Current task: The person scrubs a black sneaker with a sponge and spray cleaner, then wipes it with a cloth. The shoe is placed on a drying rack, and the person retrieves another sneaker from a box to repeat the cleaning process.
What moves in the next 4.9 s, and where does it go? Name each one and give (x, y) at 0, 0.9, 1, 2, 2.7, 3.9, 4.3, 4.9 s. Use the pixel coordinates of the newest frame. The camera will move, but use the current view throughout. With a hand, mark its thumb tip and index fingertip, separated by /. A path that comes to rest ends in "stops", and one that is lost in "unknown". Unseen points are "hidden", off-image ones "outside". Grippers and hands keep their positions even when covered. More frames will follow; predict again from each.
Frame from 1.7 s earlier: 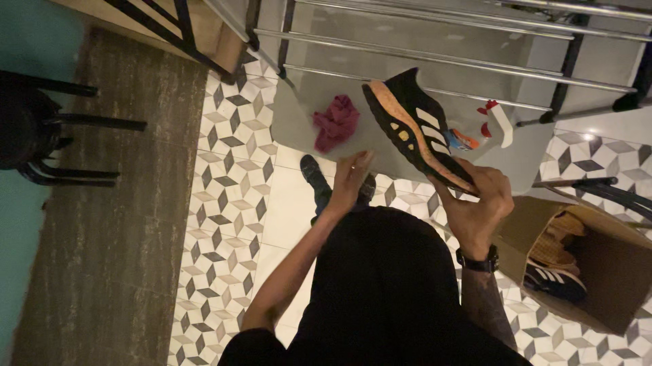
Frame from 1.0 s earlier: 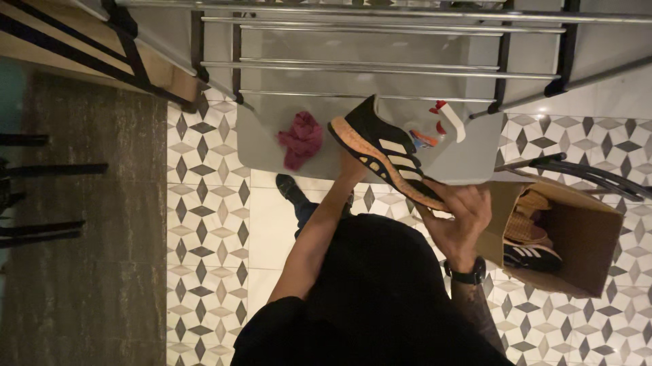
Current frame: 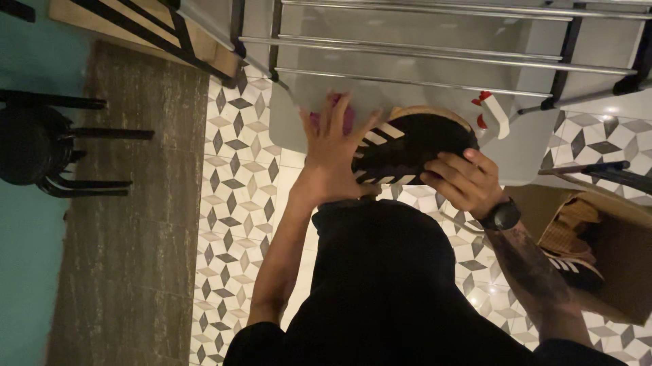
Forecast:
black sneaker with white stripes and orange sole: (410, 148) (358, 137) (358, 138) (332, 126) (336, 129) (367, 145) (372, 135) (362, 124)
spray bottle with white and red trigger: (491, 117) (491, 117) (482, 118) (408, 199) (354, 220) (367, 176) (355, 165) (344, 186)
left hand: (375, 194)/(377, 115) (374, 163)/(351, 125) (374, 163)/(351, 125) (350, 134)/(334, 114) (354, 148)/(336, 121) (352, 137)/(342, 140) (363, 140)/(345, 135) (336, 132)/(339, 129)
right hand: (436, 174)/(426, 173) (457, 147)/(502, 110) (455, 133)/(494, 101) (415, 189)/(420, 164) (380, 206)/(389, 188) (384, 153)/(404, 137) (375, 154)/(393, 137) (358, 179)/(369, 160)

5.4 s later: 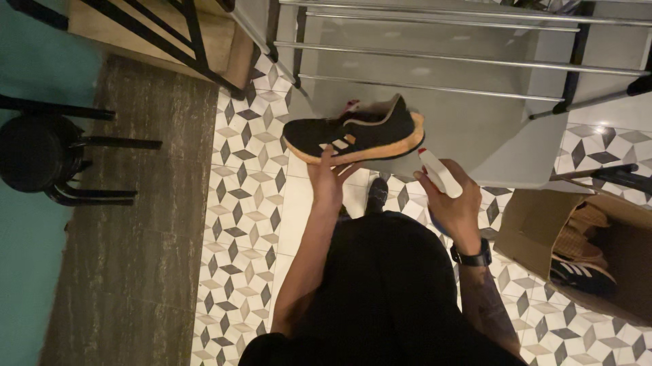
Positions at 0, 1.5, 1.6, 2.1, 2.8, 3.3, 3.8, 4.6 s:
black sneaker with white stripes and orange sole: (354, 134) (306, 168) (305, 171) (269, 164) (278, 161) (297, 164) (324, 143) (345, 137)
spray bottle with white and red trigger: (439, 179) (497, 140) (498, 143) (469, 122) stops
magenta cloth: (351, 106) (351, 106) (351, 106) (351, 106) (309, 111) (300, 119) (347, 123) (359, 79)
left hand: (329, 148)/(331, 142) (284, 168)/(286, 158) (281, 170)/(285, 159) (244, 162)/(251, 155) (270, 156)/(257, 138) (299, 155)/(279, 131) (303, 118)/(301, 106) (328, 120)/(311, 91)
right hand: (418, 173)/(430, 164) (465, 151)/(520, 130) (462, 151)/(527, 133) (353, 164)/(359, 117) (304, 120)/(320, 87) (305, 128)/(311, 105) (348, 127)/(354, 106) (356, 94)/(359, 68)

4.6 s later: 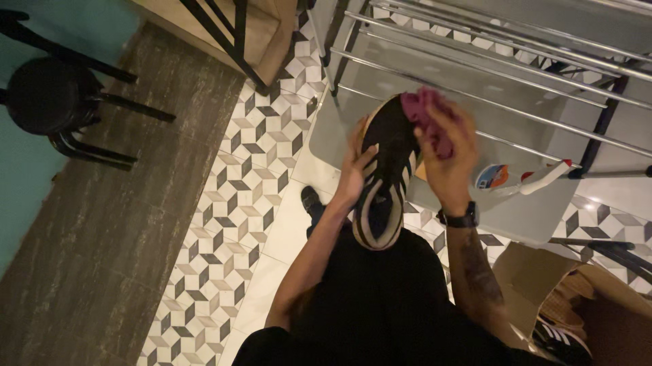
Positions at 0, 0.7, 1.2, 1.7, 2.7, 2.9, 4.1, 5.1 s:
black sneaker with white stripes and orange sole: (387, 168) (376, 147) (383, 153) (363, 145) (397, 175) (389, 171) (398, 177) (399, 153)
magenta cloth: (430, 120) (402, 153) (419, 182) (405, 216) (450, 133) (424, 154) (465, 123) (378, 137)
left hand: (375, 148)/(364, 117) (362, 128)/(349, 99) (365, 135)/(351, 112) (344, 131)/(329, 117) (383, 157)/(371, 124) (378, 153)/(368, 122) (388, 159)/(365, 121) (374, 149)/(375, 142)
right hand: (418, 132)/(431, 109) (394, 166)/(404, 141) (409, 186)/(421, 164) (395, 223)/(400, 203) (435, 142)/(468, 114) (414, 167)/(427, 136) (443, 147)/(485, 109) (375, 203)/(414, 159)

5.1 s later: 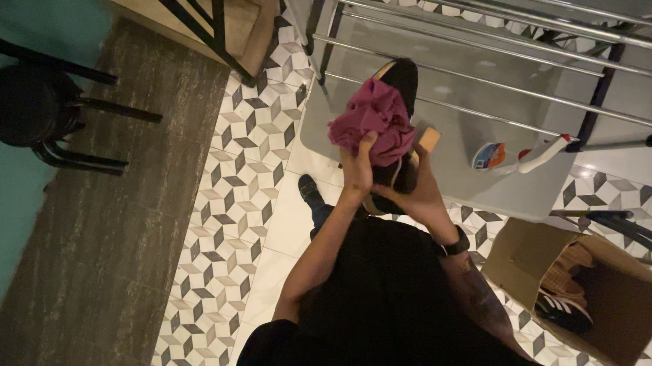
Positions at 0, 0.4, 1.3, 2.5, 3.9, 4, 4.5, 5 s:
black sneaker with white stripes and orange sole: (395, 137) (399, 145) (397, 146) (401, 152) (426, 130) (428, 125) (424, 121) (421, 142)
magenta cloth: (373, 122) (379, 128) (361, 149) (357, 160) (364, 182) (370, 175) (380, 147) (380, 198)
left hand: (369, 134)/(370, 127) (391, 140)/(371, 109) (388, 151)/(364, 134) (380, 170)/(371, 145) (386, 185)/(371, 163) (391, 182)/(376, 159) (399, 151)/(388, 126) (398, 209)/(392, 181)
right hand: (375, 190)/(412, 142) (383, 192)/(412, 145) (397, 192)/(404, 147) (402, 187)/(400, 166) (417, 176)/(421, 138) (409, 178)/(420, 134) (390, 189)/(421, 141) (422, 185)/(428, 144)

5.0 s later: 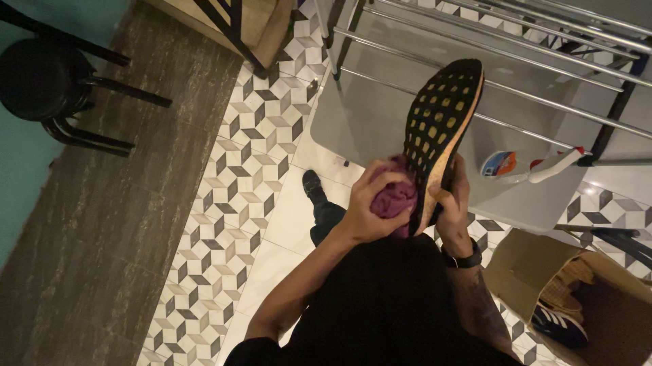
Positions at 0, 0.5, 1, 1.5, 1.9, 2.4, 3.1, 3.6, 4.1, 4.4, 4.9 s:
black sneaker with white stripes and orange sole: (438, 142) (434, 143) (421, 127) (424, 121) (400, 133) (379, 121) (407, 112) (390, 148) (411, 120) (423, 113) (405, 133)
magenta cloth: (393, 195) (390, 174) (391, 178) (378, 214) (361, 156) (344, 157) (382, 188) (349, 96) (395, 184) (412, 219) (398, 179)
left hand: (410, 208)/(407, 179) (410, 188)/(402, 161) (414, 205)/(404, 174) (395, 235)/(389, 208) (401, 167)/(363, 134) (376, 148)/(341, 137) (409, 189)/(382, 165) (379, 103)/(361, 80) (418, 187)/(403, 167) (436, 230)/(430, 213) (423, 188)/(413, 168)
right hand: (436, 186)/(444, 145) (447, 162)/(434, 144) (437, 141)/(422, 122) (426, 139)/(432, 119) (405, 166)/(421, 135) (388, 171)/(422, 150) (421, 146)/(438, 154) (399, 175)/(422, 175) (425, 155)/(442, 160) (455, 141)/(456, 150) (454, 151)/(446, 168)

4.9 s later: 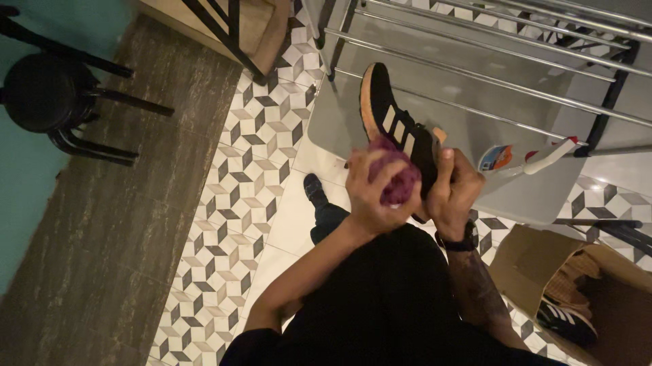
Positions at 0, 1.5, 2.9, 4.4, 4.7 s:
black sneaker with white stripes and orange sole: (399, 132) (405, 139) (416, 136) (420, 163) (421, 180)
magenta cloth: (393, 176) (374, 140) (388, 158) (370, 104) (350, 136)
left hand: (418, 184)/(407, 165) (401, 152)/(392, 131) (417, 165)/(406, 146) (389, 111)/(378, 91) (360, 125)/(352, 118)
right hand: (447, 148)/(441, 166) (419, 173)/(437, 178) (460, 157)/(453, 170) (434, 192)/(452, 192) (445, 201)/(458, 203)

